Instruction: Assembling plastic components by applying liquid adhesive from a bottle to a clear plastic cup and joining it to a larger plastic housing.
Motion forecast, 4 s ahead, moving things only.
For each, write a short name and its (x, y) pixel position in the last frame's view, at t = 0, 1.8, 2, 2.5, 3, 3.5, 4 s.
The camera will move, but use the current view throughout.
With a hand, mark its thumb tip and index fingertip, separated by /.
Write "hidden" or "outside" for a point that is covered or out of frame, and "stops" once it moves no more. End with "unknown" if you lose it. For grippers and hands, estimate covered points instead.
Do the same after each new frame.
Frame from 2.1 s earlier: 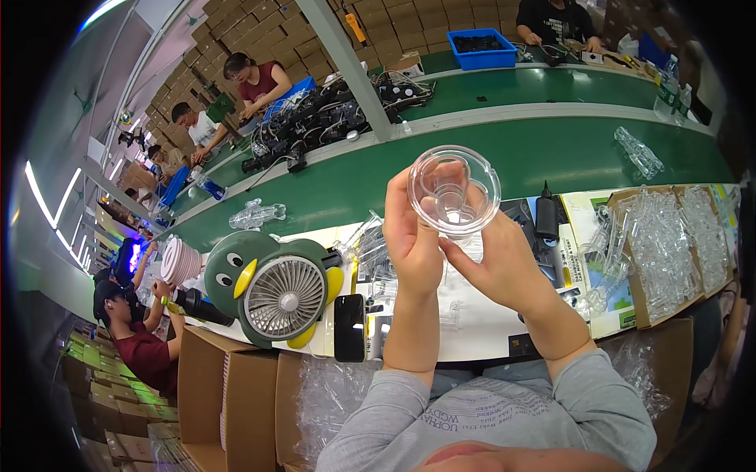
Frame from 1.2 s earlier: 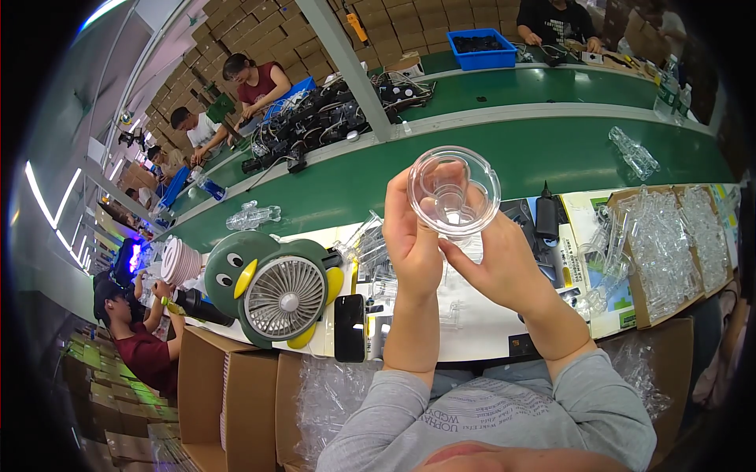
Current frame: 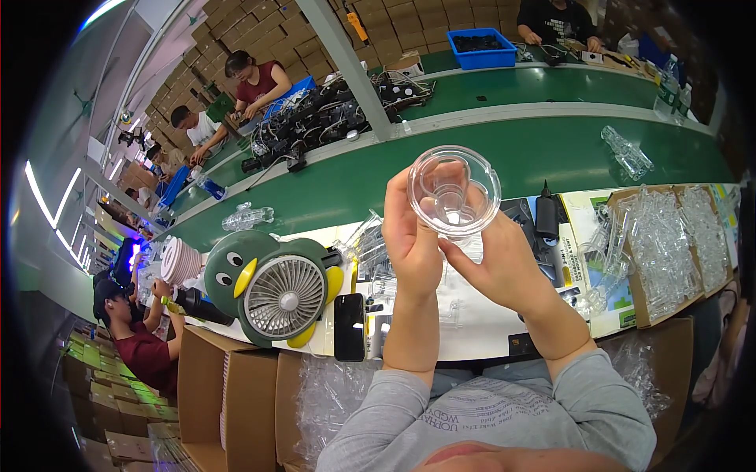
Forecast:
clear plastic flared cup: (452, 195) (454, 195) (454, 195) (456, 194) (535, 97) (626, 127) (626, 144)

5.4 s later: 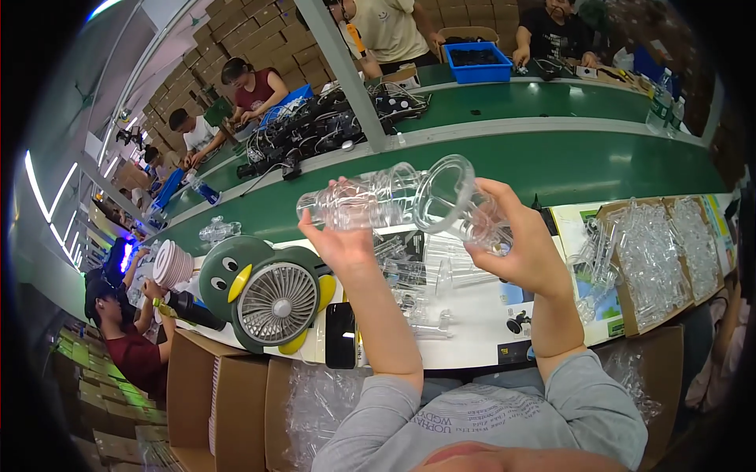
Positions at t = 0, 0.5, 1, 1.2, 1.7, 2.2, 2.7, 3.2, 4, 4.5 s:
clear plastic flared cup: (464, 206) (472, 267) (470, 269) (469, 269) (467, 268) (464, 269) (457, 273) (455, 275) (432, 304) (409, 339)
large clear plastic housing: (360, 202) (333, 260) (330, 259) (329, 260) (328, 260) (326, 261) (322, 266) (320, 270) (305, 340) (305, 387)
left hand: (303, 209)/(325, 186) (249, 288)/(265, 225) (255, 281)/(273, 224) (255, 280)/(273, 225) (255, 281)/(275, 226) (255, 282)/(273, 224) (252, 286)/(267, 228) (250, 286)/(263, 235) (255, 400)/(222, 323) (273, 459)/(219, 383)
right hand: (475, 251)/(475, 183) (489, 300)/(471, 234) (486, 301)/(468, 237) (486, 299)/(466, 237) (481, 298)/(462, 235) (482, 300)/(460, 238) (477, 304)/(454, 245) (474, 307)/(448, 248) (440, 313)/(429, 274) (415, 339)/(396, 317)

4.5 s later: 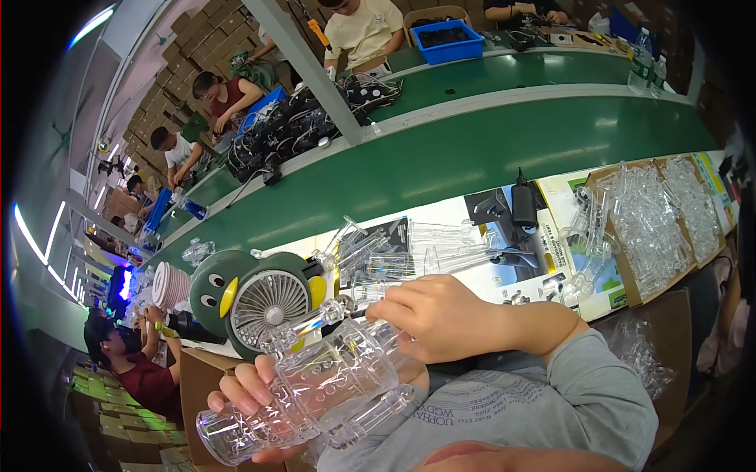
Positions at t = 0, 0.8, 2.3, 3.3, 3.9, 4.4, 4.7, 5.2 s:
clear plastic flared cup: (396, 336) (408, 330) (415, 339) (319, 340) (405, 150) (431, 161) (423, 161) (425, 167)
large clear plastic housing: (311, 389) (317, 392) (328, 405) (286, 350) (367, 162) (396, 173) (386, 174) (384, 183)
left hand: (270, 469)/(212, 401) (271, 469)/(219, 403) outside/(236, 433) (241, 413)/(185, 316) (221, 360)/(212, 357) (222, 351)/(215, 349) (218, 359)/(211, 357) (228, 304)/(220, 292)
right hand: (403, 335)/(379, 315) (415, 332)/(391, 316) (420, 337)/(393, 320) (412, 311)/(398, 284) (441, 153)/(430, 136) (463, 170)/(445, 148) (453, 162)/(431, 140) (431, 247)/(428, 220)

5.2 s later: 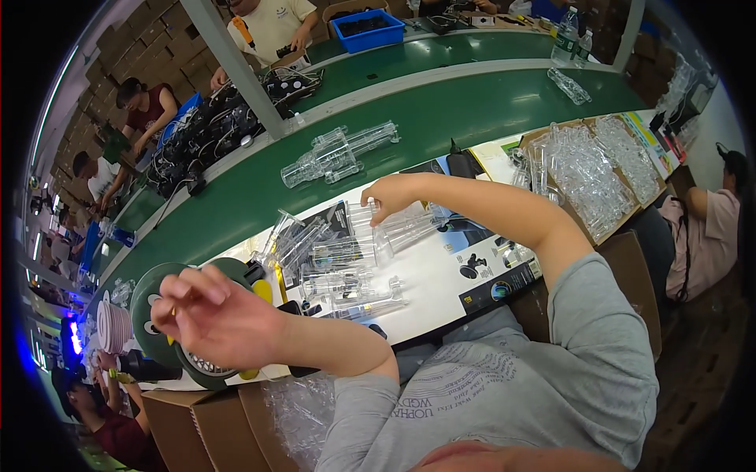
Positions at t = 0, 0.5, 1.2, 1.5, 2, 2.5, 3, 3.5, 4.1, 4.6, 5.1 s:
clear plastic flared cup: (376, 217) (326, 148) (262, 209) (273, 192) (281, 167) (312, 164) (329, 152) (327, 161) stops
black adhesive bottle: (462, 164) (462, 164) (462, 177) (454, 169) (453, 96) (494, 118) (498, 133) (491, 140) stops
left hand: (175, 317)/(163, 303) (323, 166)/(303, 147) (227, 207)/(224, 175) (269, 184)/(242, 161) (312, 180)/(272, 149) (358, 171)/(309, 160) (358, 165)/(314, 138) (351, 172)/(302, 141) stops
right hand: (374, 228)/(365, 203) (336, 179)/(326, 132) (465, 168)/(452, 168) (458, 163)/(444, 161) (440, 115)/(443, 67) (490, 110)/(481, 79) (476, 132)/(482, 95) (472, 144)/(471, 103) stops

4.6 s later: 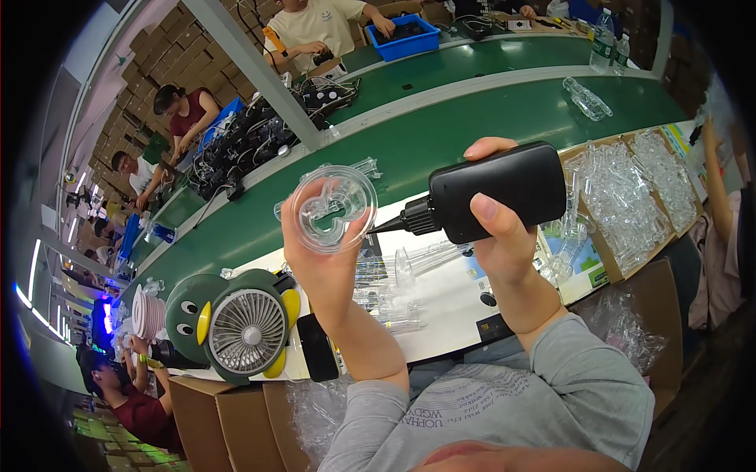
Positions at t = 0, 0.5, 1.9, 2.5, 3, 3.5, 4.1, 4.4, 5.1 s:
clear plastic flared cup: (333, 211) (331, 214) (335, 221) (332, 224) (332, 217) (328, 229) (336, 225) (335, 232) (336, 225)
black adhesive bottle: (493, 194) (496, 191) (507, 181) (505, 182) (505, 184) (502, 188) (507, 183) stops
left hand: (366, 211)/(317, 182) (367, 212)/(317, 184) (370, 222)/(327, 188) (376, 217)/(307, 195) (371, 226)/(309, 183) (366, 220)/(302, 197) (370, 226)/(314, 185) (368, 222)/(311, 197) (357, 227)/(315, 190)
right hand: (476, 203)/(474, 146) (477, 199)/(480, 145) (489, 185)/(494, 136) (489, 185)/(490, 134) (488, 189)/(490, 138) (486, 192)/(486, 141) (490, 190)/(492, 138) stops

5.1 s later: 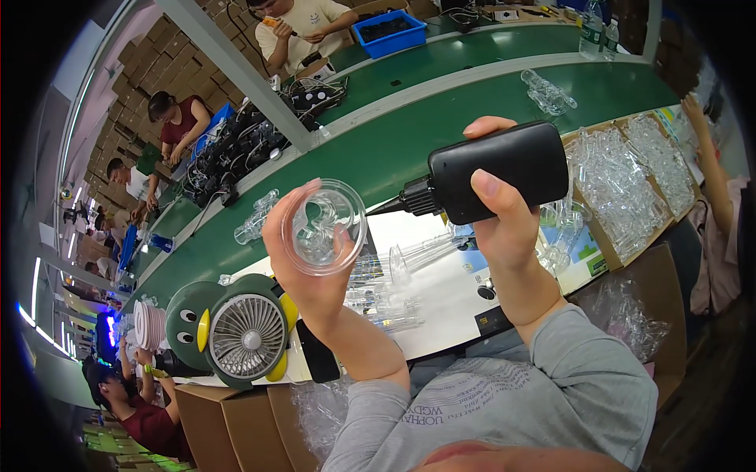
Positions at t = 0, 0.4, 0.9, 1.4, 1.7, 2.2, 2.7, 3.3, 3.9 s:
clear plastic flared cup: (324, 227) (322, 223) (320, 224) (319, 230) (322, 240) (330, 258) (333, 264) (338, 265) (345, 265)
black adhesive bottle: (494, 173) (495, 174) (496, 174) (491, 177) (479, 175) (474, 172) (475, 171) (482, 168) (496, 166)
left hand: (345, 228)/(301, 194) (349, 235)/(296, 204) (335, 239)/(265, 211) (314, 243)/(276, 205) (316, 248)/(278, 206) (320, 271)/(291, 218) (323, 278)/(300, 225) (325, 275)/(305, 224) (335, 275)/(318, 225)
right hand: (477, 181)/(471, 126) (475, 178)/(473, 126) (479, 182)/(478, 126) (478, 184)/(469, 130) (473, 182)/(459, 132) (467, 178)/(452, 132) (467, 178)/(447, 137) (476, 171)/(457, 130) (489, 171)/(471, 128)

